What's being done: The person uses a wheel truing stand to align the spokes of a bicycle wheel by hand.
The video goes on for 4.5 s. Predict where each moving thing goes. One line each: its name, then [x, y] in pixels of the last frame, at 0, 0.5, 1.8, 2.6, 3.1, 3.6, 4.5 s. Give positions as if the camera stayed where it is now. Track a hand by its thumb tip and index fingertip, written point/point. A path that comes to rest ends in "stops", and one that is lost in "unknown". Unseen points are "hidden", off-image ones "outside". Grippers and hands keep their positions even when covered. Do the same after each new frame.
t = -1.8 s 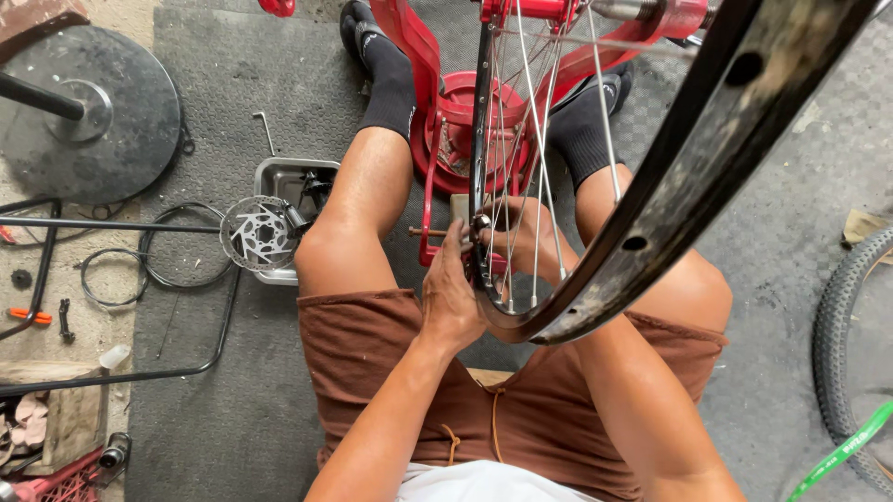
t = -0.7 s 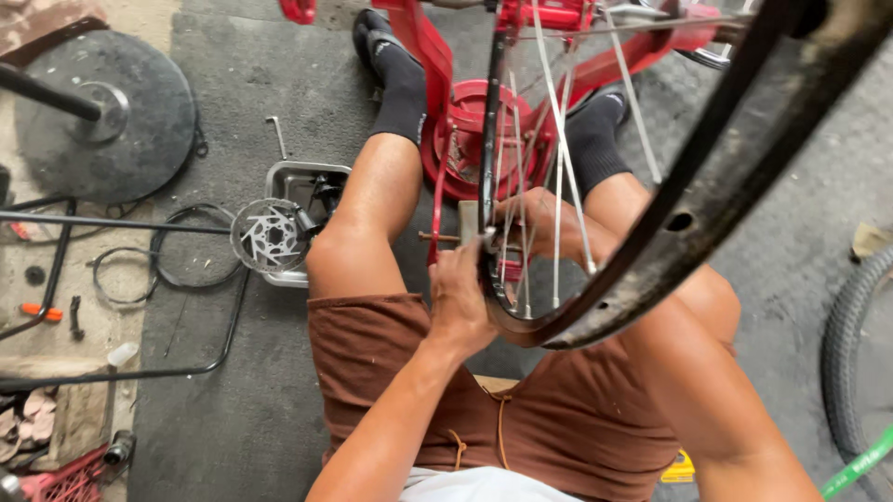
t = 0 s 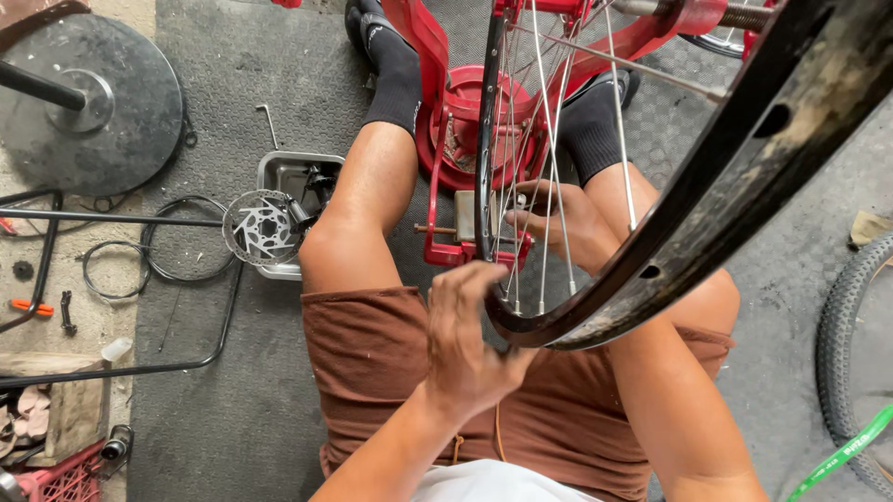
black spoked bicycle wheel: [635, 170] [628, 163] [592, 189] [592, 189] [592, 189] [564, 171] [634, 175]
small round metal spoke wrench: [519, 202] [576, 215] hidden hidden hidden hidden [542, 243]
left hand: [533, 316]/[494, 269] [465, 280]/[446, 251] [227, 368]/[250, 375] [191, 358]/[229, 378] [429, 287]/[438, 252] [487, 331]/[452, 266] [507, 284]/[485, 260]
right hand: [508, 218]/[511, 196] [565, 232]/[563, 212] outside outside [577, 313]/[586, 296] [556, 246]/[550, 237] [534, 236]/[532, 239]

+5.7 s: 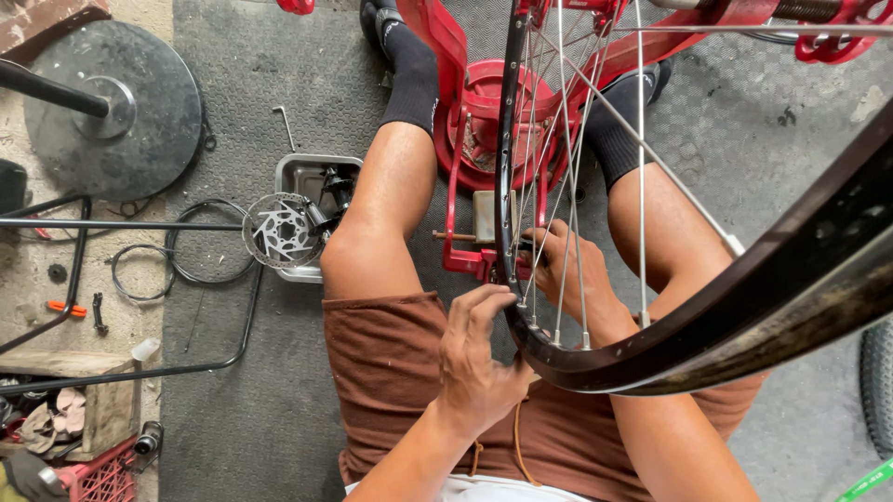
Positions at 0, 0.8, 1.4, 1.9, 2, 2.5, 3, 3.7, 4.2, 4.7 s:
small round metal spoke wrench: [530, 245] [591, 241] [595, 243] [553, 239] [543, 239] [532, 239] [519, 238] [513, 231] [521, 238] [514, 235]
left hand: [539, 333]/[508, 294] [512, 313]/[490, 264] [526, 327]/[501, 282] [536, 302]/[497, 260] [537, 293]/[493, 242] [536, 286]/[496, 231] [530, 280]/[498, 234] [526, 283]/[492, 234] stops
right hand: [527, 255]/[525, 236] [570, 241]/[582, 238] [572, 245]/[582, 230] [556, 237]/[551, 224] [549, 237]/[544, 225] [542, 238]/[537, 229] [526, 246]/[521, 230] [514, 237]/[513, 222] [519, 242]/[521, 231] [517, 241]/[523, 237]

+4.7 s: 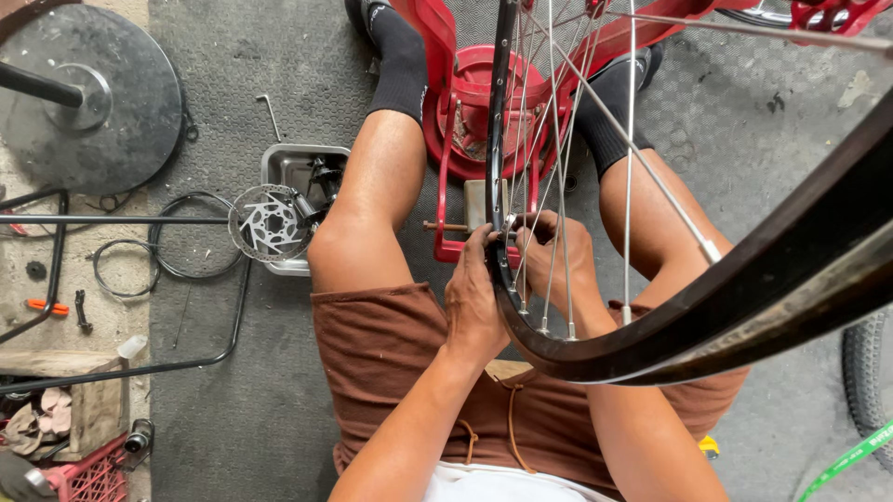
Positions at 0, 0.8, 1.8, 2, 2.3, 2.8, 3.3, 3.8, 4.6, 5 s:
black spoked bicycle wheel: [660, 187] [664, 179] [662, 180] [662, 180] [662, 180] [663, 182] [661, 172] stops
small round metal spoke wrench: [509, 224] [501, 220] [518, 216] [511, 214] [506, 215] [505, 222] [500, 210] [532, 201] [499, 227] [507, 222]
left hand: [521, 275]/[484, 224] [517, 275]/[487, 214] [515, 269]/[487, 214] [516, 268]/[487, 217] [514, 268]/[482, 214] [515, 275]/[489, 218] [531, 282]/[487, 228] [520, 267]/[490, 213] [523, 280]/[478, 205] [519, 277]/[502, 230]
right hand: [512, 231]/[519, 227] [518, 237]/[504, 221] [516, 222]/[525, 202] [507, 229]/[511, 206] [499, 227]/[504, 208] [509, 229]/[497, 214] [503, 216]/[490, 208] [525, 213]/[535, 200] [508, 233]/[497, 215] [521, 234]/[493, 217]

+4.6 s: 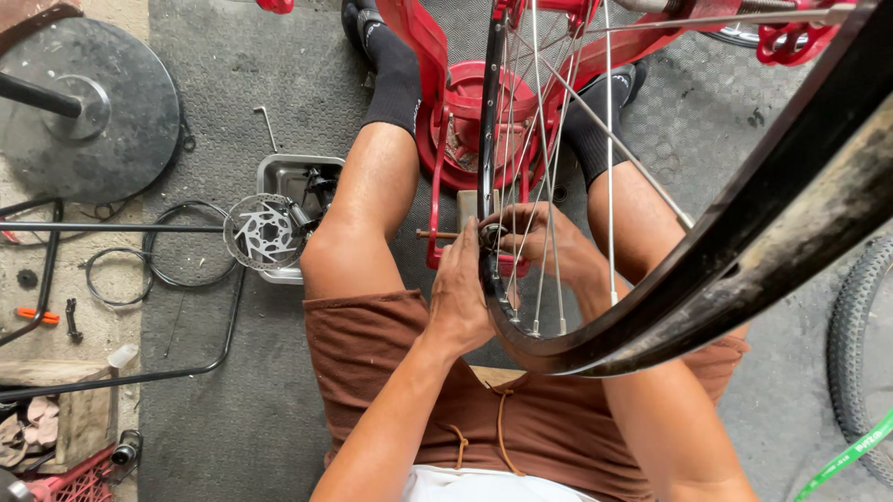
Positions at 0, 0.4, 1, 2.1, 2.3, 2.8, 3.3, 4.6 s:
small round metal spoke wrench: [490, 236] [497, 230] [520, 206] [537, 215] [543, 215] [547, 211] [548, 213] [487, 236]
left hand: [513, 286]/[468, 213] [510, 283]/[492, 238] [516, 279]/[467, 217] [496, 304]/[468, 256] [503, 306]/[471, 259] [519, 310]/[484, 269] [507, 283]/[488, 264] [506, 281]/[473, 218]
right hand: [499, 241]/[487, 224] [510, 243]/[484, 226] [508, 213]/[519, 212] [527, 225]/[543, 219] [530, 223]/[546, 214] [535, 222]/[552, 205] [535, 222]/[551, 203] [496, 246]/[482, 228]

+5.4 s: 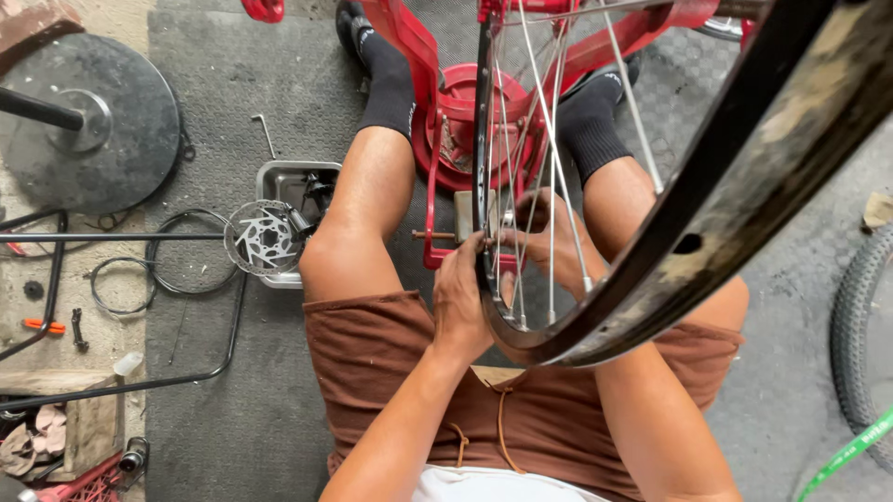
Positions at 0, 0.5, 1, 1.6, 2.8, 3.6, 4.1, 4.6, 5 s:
black spoked bicycle wheel: [631, 179] [639, 177] [629, 181] [637, 182] [623, 182] [607, 175] [600, 178] [629, 176] [633, 172]
small round metal spoke wrench: [507, 220] [494, 232] [484, 243] [518, 213] [488, 242] [499, 207] [497, 229] [496, 228] [490, 239]
right hand: [499, 230]/[511, 210] [491, 243]/[491, 225] [498, 247]/[481, 234] [506, 226]/[517, 219] [494, 255]/[480, 229] [503, 223]/[508, 212] [490, 244]/[499, 221] [492, 240]/[492, 224] [512, 250]/[484, 228]

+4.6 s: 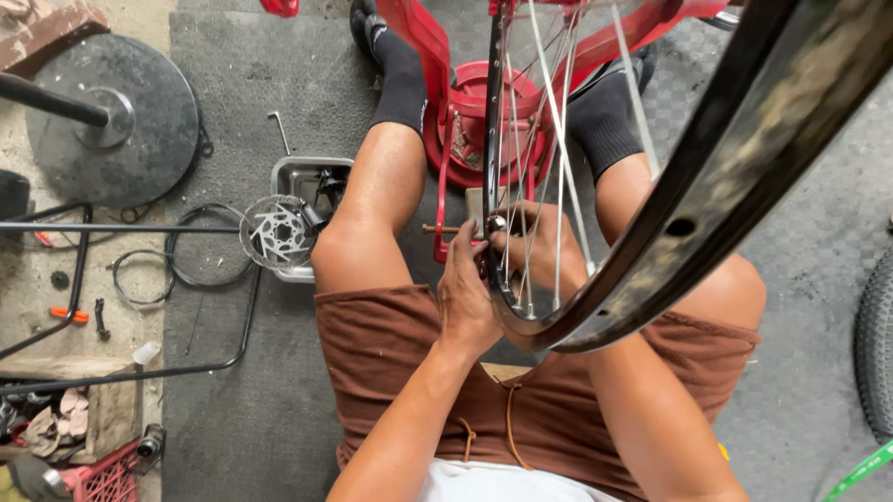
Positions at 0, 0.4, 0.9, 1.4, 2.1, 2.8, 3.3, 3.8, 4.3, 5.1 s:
small round metal spoke wrench: [497, 224] [491, 235] [495, 198] [503, 220] [489, 236] [515, 205] [496, 219] [493, 230] [491, 231] [511, 197]
left hand: [507, 274]/[470, 219] [517, 283]/[485, 227] [515, 278]/[481, 236] [511, 268]/[484, 225] [515, 286]/[477, 223] [516, 273]/[480, 218] [509, 269]/[479, 220] [523, 283]/[468, 215] [518, 281]/[478, 218] [516, 275]/[484, 236]
right hand: [492, 236]/[493, 221] [512, 246]/[485, 224] [507, 213]/[510, 203] [497, 236]/[501, 214] [501, 250]/[483, 227] [509, 217]/[520, 210] [487, 232]/[495, 213] [500, 241]/[487, 224] [504, 238]/[498, 220] [507, 212]/[512, 208]

